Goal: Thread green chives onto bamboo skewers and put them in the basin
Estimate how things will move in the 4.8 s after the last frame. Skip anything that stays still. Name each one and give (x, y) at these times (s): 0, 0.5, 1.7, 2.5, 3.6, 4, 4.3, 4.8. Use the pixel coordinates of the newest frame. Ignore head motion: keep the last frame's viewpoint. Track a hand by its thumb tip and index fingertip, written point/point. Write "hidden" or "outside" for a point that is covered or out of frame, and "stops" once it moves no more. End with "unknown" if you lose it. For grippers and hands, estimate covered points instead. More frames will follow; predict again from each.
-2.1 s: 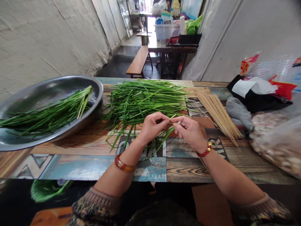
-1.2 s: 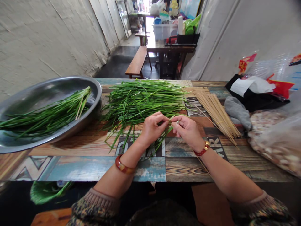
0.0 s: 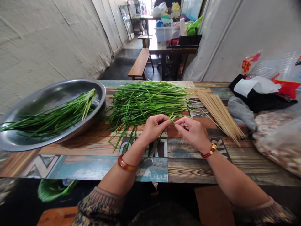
bamboo skewer: (187, 141) (189, 143) (192, 147) (193, 147) (198, 147) (192, 147) stops
small bunch of green chives: (159, 134) (160, 135) (161, 134) (162, 134) (167, 132) (165, 136) stops
left hand: (172, 122)/(170, 126) (175, 123)/(172, 130) (176, 125)/(170, 132) (177, 126)/(174, 134) (164, 119)/(166, 120) (170, 120)/(171, 120) (172, 121)/(173, 121) (170, 121)/(173, 123)
right hand: (176, 125)/(176, 127) (175, 125)/(175, 125) (180, 117)/(176, 124) (178, 118)/(175, 123) (179, 121)/(178, 121) (175, 124)/(172, 124) stops

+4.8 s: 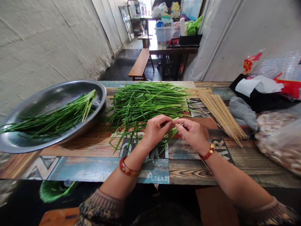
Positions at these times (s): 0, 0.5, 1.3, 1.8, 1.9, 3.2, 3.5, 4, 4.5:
bamboo skewer: (193, 149) (193, 149) (194, 151) (191, 143) (191, 143) (189, 155) (193, 152) (204, 151) (213, 145)
small bunch of green chives: (166, 138) (165, 138) (165, 138) (159, 133) (158, 133) (161, 137) (162, 135) (168, 134) (180, 123)
left hand: (171, 122)/(174, 123) (172, 123)/(173, 125) (173, 125)/(174, 128) (170, 121)/(169, 123) (170, 121)/(168, 123) (163, 113)/(163, 112) (153, 109)/(154, 108) (148, 128)/(153, 127) (150, 135)/(154, 132)
right hand: (176, 125)/(172, 124) (175, 125)/(173, 125) (175, 124)/(177, 122) (177, 124)/(174, 125) (175, 127)/(174, 129) (171, 131)/(174, 137) (173, 127)/(174, 131) (184, 123)/(182, 122) (203, 112)/(200, 111)

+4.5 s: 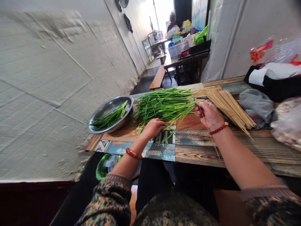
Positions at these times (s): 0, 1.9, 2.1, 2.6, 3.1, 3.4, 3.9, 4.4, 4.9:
bamboo skewer: (208, 129) (214, 125) (214, 123) (199, 130) (193, 133) stops
small bunch of green chives: (180, 114) (184, 115) (184, 114) (174, 123) (168, 126) (168, 126) (169, 128) stops
green chive stalk: hidden hidden hidden (170, 111) (161, 106) (165, 114) (168, 115) stops
left hand: (161, 126)/(164, 125) (187, 113)/(188, 113) (189, 113)/(188, 114) (175, 112)/(177, 111) (166, 105)/(165, 106) (171, 110)/(170, 113) (173, 112)/(176, 114) stops
right hand: (196, 103)/(196, 103) (198, 101)/(198, 103) (197, 101)/(196, 103) (181, 111)/(182, 114) (176, 117)/(176, 119) (177, 117)/(177, 118) (177, 117)/(175, 116) stops

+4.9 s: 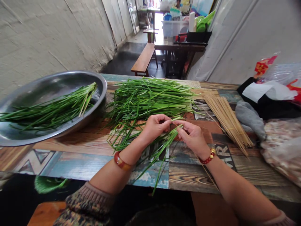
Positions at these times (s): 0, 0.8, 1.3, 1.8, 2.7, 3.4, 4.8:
small bunch of green chives: (164, 143) (165, 142) (164, 142) (163, 142) (157, 137) (159, 137) (161, 140)
left hand: (173, 122)/(173, 125) (171, 122)/(173, 125) (171, 124)/(172, 127) (174, 126)/(176, 129) (173, 130)/(172, 130) (176, 127)/(170, 135) (161, 120)/(163, 120)
right hand: (176, 129)/(172, 123) (177, 128)/(173, 124) (177, 128)/(177, 116) (176, 127)/(177, 120) (176, 130)/(175, 134) (173, 129)/(175, 137) (175, 134)/(174, 135)

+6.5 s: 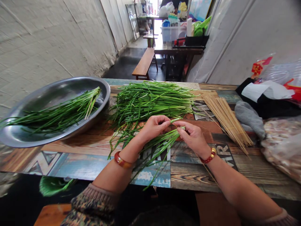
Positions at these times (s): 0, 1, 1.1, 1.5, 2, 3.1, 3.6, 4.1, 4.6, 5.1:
green chive stalk: hidden hidden hidden hidden hidden hidden hidden hidden (173, 105) (168, 115)
left hand: (173, 123)/(172, 127) (172, 124)/(173, 125) (172, 124)/(173, 126) (172, 126)/(172, 129) (171, 125)/(171, 127) (177, 128)/(171, 134) (171, 125)/(171, 124) (171, 111)/(172, 109) (172, 106)/(173, 106) (172, 116)/(172, 114)
right hand: (178, 129)/(173, 125) (177, 128)/(173, 125) (177, 128)/(175, 122) (178, 129)/(176, 120) (175, 130)/(175, 118) (175, 129)/(176, 135) (175, 127)/(175, 129) (178, 124)/(177, 126) stops

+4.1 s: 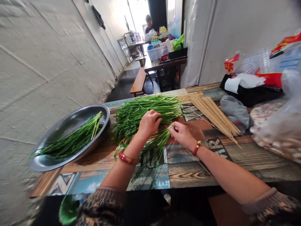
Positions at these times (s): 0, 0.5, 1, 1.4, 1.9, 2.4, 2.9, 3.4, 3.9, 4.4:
bamboo skewer: (189, 151) (189, 150) (189, 151) (187, 151) (185, 151) (186, 152) (186, 153) (185, 153) (185, 152) (182, 147)
green chive stalk: hidden (162, 114) (159, 123) (157, 128) (158, 129) (158, 128) (159, 129) (159, 130) hidden hidden
left hand: (161, 119)/(162, 117) (161, 114)/(162, 115) (162, 123)/(162, 121) (162, 126)/(163, 130) (162, 127)/(164, 130) (161, 127)/(163, 131) (162, 128)/(164, 132) (163, 129)/(164, 133) (164, 133)/(164, 134) (162, 131)/(163, 131)
right hand: (168, 129)/(169, 130) (169, 129)/(169, 131) (169, 130)/(169, 131) (168, 130)/(168, 132) (169, 131)/(166, 129) (169, 132)/(166, 129) (169, 132)/(166, 130) (169, 133)/(167, 122) (167, 134)/(168, 122) (166, 134)/(167, 138)

